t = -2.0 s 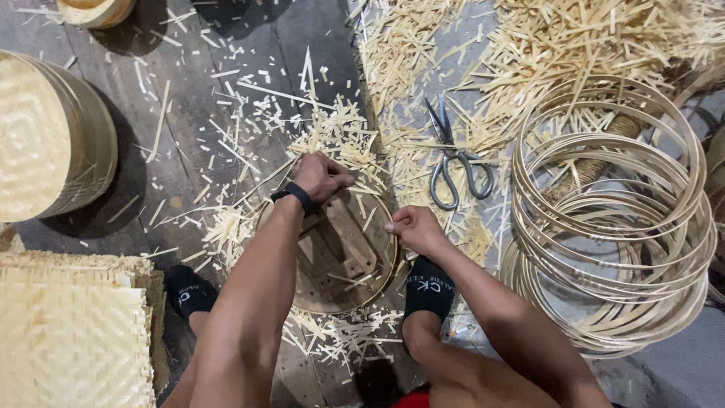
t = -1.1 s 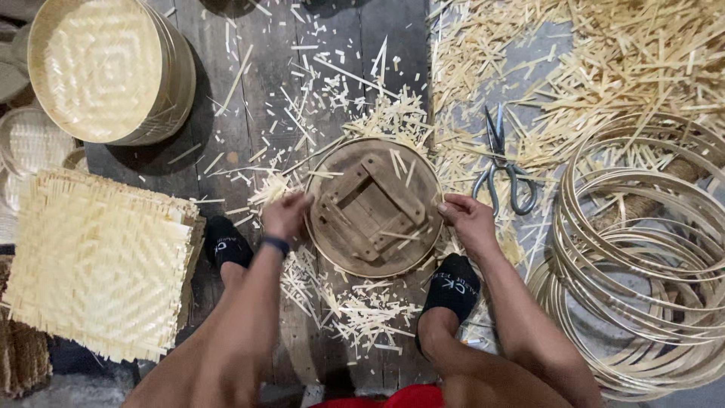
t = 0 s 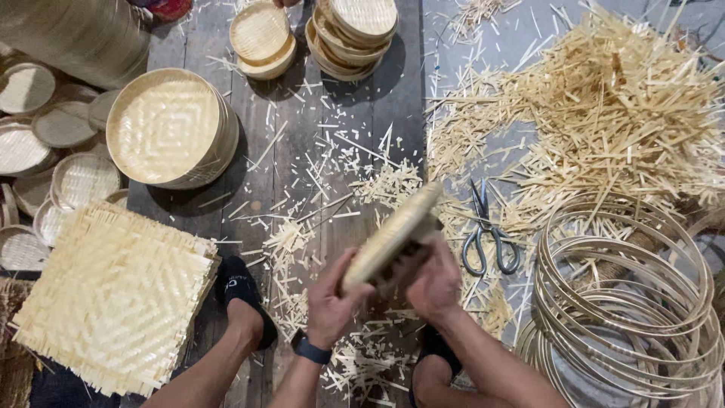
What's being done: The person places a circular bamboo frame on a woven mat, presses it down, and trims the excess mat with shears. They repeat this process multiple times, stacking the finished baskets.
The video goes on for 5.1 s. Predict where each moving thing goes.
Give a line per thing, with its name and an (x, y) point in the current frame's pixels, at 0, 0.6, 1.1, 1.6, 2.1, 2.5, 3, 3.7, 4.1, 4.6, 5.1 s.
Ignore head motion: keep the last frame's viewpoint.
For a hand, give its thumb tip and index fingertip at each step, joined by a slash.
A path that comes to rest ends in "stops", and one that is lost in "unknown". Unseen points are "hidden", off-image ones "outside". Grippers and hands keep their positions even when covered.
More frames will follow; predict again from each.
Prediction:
round wooden mold: (406, 252) (394, 269) (377, 258) (359, 246) stops
round woven bamboo basket: (391, 236) (327, 223) (360, 241) (371, 217) (141, 112) (149, 113) (149, 128) stops
woven bamboo mat: (113, 300) (113, 300) (113, 300) (113, 300) (113, 300) (113, 300) (113, 285) (103, 278) (116, 278) outside (379, 246)
left hand: (367, 285)/(352, 253) (251, 196)/(265, 221) (405, 288)/(395, 247) (341, 283)/(359, 266) (197, 165)/(203, 147) (200, 167)/(210, 156) (211, 298)/(154, 263) (172, 266)/(168, 264) (204, 294)/(177, 284) outside/(15, 330) (358, 314)/(365, 290)
right hand: (444, 235)/(413, 226) (443, 266)/(419, 261) (427, 313)/(431, 315) (428, 304)/(435, 311) (428, 294)/(432, 300) (428, 292)/(430, 294) (426, 292)/(431, 292) (426, 288)/(429, 291) (427, 287)/(430, 291) (427, 288)/(430, 290) (462, 261)/(451, 265)

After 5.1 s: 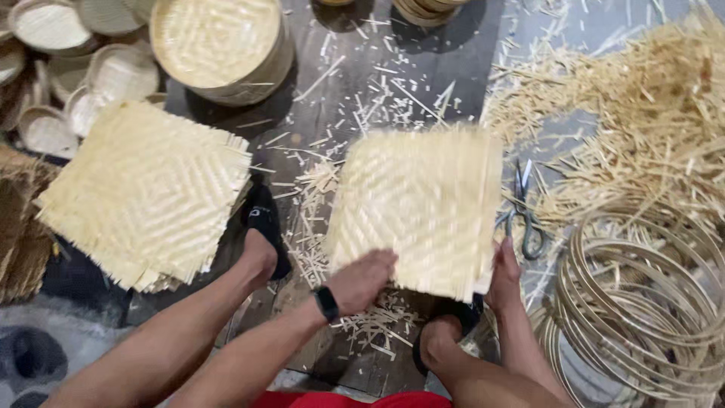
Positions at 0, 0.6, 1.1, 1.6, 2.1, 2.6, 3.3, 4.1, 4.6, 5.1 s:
woven bamboo mat: (417, 211) (411, 215) (448, 234) (411, 214) stops
bamboo hoop: (648, 272) (648, 272) (648, 272) (648, 272) (648, 272) (648, 301) (558, 233) (447, 232) (443, 183) (417, 188)
left hand: (384, 271)/(393, 250) (350, 210)/(341, 206) (417, 274)/(418, 271) (350, 209)/(333, 195) (380, 287)/(411, 243) (378, 283)/(408, 241) (531, 242)/(528, 202) (344, 130)/(355, 159) (326, 148)/(326, 175) (322, 171)/(331, 184)
right hand: (493, 243)/(480, 245) (456, 247)/(480, 235) (408, 258)/(414, 225) (404, 258)/(412, 224) (558, 274)/(576, 262) (650, 342)/(656, 333) (623, 257)/(634, 235) (606, 192)/(555, 202) (590, 189)/(550, 213) (529, 197)/(511, 201)

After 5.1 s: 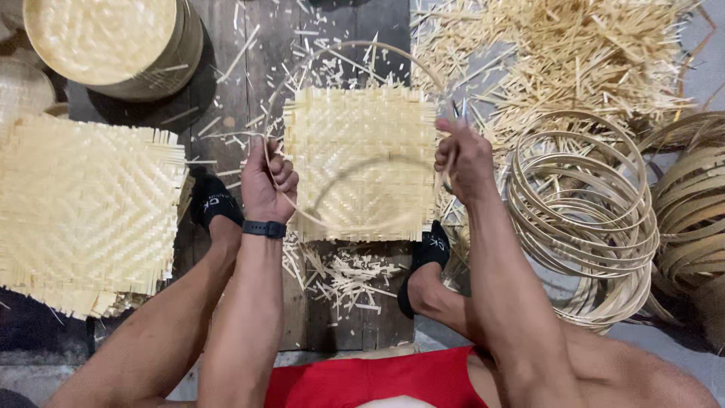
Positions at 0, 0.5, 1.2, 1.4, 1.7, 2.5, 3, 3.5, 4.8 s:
woven bamboo mat: (360, 163) (360, 163) (360, 163) (360, 163) (360, 163) (363, 166) (363, 172) (366, 180) (358, 166)
bamboo hoop: (358, 138) (360, 168) (361, 172) (361, 174) (361, 175) (365, 176) (363, 180) (365, 186) (358, 169)
left hand: (259, 141)/(271, 152) (296, 171)/(289, 163) (300, 168)/(293, 163) (302, 168)/(297, 162) (301, 172)/(294, 166) (360, 110)/(362, 105) (365, 106)/(365, 114) (365, 114)/(347, 131) (280, 145)/(298, 165)
right hand: (460, 123)/(446, 132) (425, 165)/(430, 161) (422, 167)/(427, 164) (420, 170)/(425, 166) (418, 171)/(424, 164) (355, 189)/(358, 171) (391, 106)/(396, 116) (402, 118)/(395, 140) (426, 160)/(427, 165)

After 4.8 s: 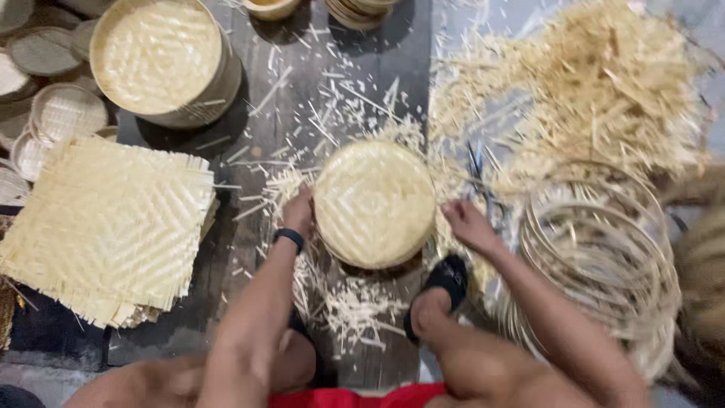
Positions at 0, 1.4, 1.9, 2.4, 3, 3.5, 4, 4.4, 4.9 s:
woven bamboo mat: (374, 202) (379, 232) (375, 231) (378, 224) (376, 226) (374, 228) (368, 228) stops
bamboo hoop: (374, 204) (378, 233) (374, 232) (377, 225) (375, 227) (374, 229) (367, 229) stops
metal shears: (476, 184) (476, 184) (478, 204) (448, 234) (458, 222) (449, 215) (443, 211) (444, 214) (423, 201)
left hand: (302, 177)/(316, 196) (354, 240)/(344, 209) (412, 243)/(386, 200) (407, 246)/(404, 206) (393, 262)/(408, 222) (371, 273)/(407, 239) (399, 250)/(377, 217) (382, 268)/(384, 228) (364, 271)/(383, 239)
right hand: (439, 201)/(441, 205) (403, 231)/(401, 204) (475, 237)/(490, 224) (450, 259)/(466, 254) (452, 229)/(471, 230) (456, 225)/(467, 216) (444, 226)/(462, 214) (446, 220)/(461, 213) (441, 221)/(451, 207)

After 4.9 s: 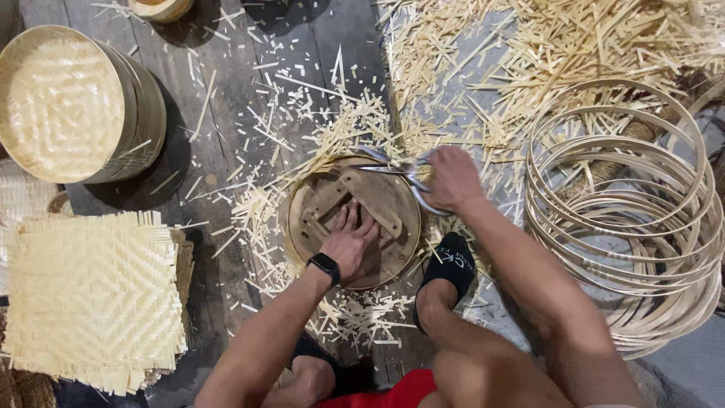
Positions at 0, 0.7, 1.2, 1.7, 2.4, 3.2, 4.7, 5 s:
round wooden mold: (353, 221) (352, 220) (351, 221) (348, 221) (352, 223) (350, 226) (355, 235) (349, 230)
woven bamboo mat: (353, 221) (350, 220) (351, 221) (348, 221) (352, 223) (350, 226) (355, 238) (348, 230)
bamboo hoop: (353, 221) (350, 220) (351, 221) (348, 221) (352, 223) (350, 226) (355, 238) (348, 230)
metal shears: (406, 171) (433, 180) (421, 174) (415, 177) (425, 180) (416, 181) (473, 157) (473, 157)
left hand: (362, 260)/(374, 221) (390, 244)/(368, 191) (380, 264)/(382, 207) (397, 228)/(354, 204) (380, 269)/(373, 221) (349, 286)/(370, 239) (356, 165)/(349, 167) (296, 196)/(293, 200)
right hand: (431, 188)/(440, 168) (436, 188)/(447, 175) (432, 184)/(442, 170) (427, 192)/(440, 172) (437, 192)/(446, 181) (433, 197)/(446, 187) (409, 212)/(411, 212) (414, 220)/(418, 214)

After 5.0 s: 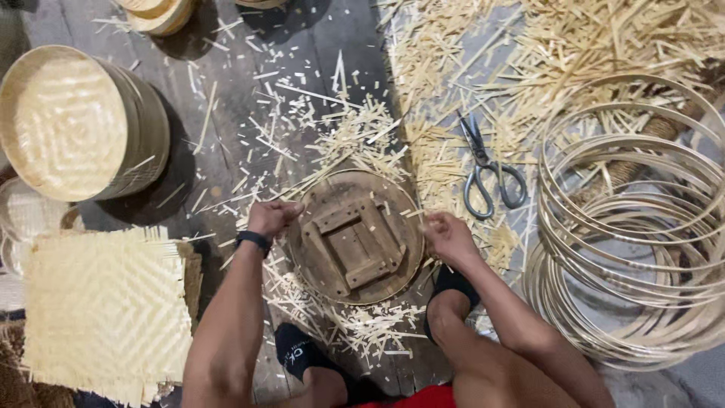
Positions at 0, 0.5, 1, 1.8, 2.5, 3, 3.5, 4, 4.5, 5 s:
round wooden mold: (355, 237) (357, 230) (359, 205) (346, 205) (427, 225) (382, 210) (344, 197) stops
woven bamboo mat: (355, 237) (358, 230) (360, 204) (348, 204) (291, 166) (336, 194) (354, 170) (88, 70) (46, 108) (51, 106)
bamboo hoop: (355, 237) (358, 230) (360, 204) (348, 204) (291, 166) (336, 194) (354, 170) (88, 70) (46, 108) (51, 106)
left hand: (301, 204)/(299, 207) (294, 225)/(297, 232) (332, 253)/(331, 261) (315, 247)/(307, 256) (210, 183)/(236, 198) (258, 161)/(258, 166) (377, 250)/(388, 221) (164, 152)/(167, 140) (126, 159)/(123, 135) (143, 159)/(120, 127)
right hand: (421, 225)/(426, 219) (420, 239)/(429, 230) (423, 221)/(426, 214) (366, 225)/(372, 197) (488, 197)/(450, 190) (435, 227)/(427, 233) (435, 232)/(441, 239) (436, 230)/(439, 230) stops

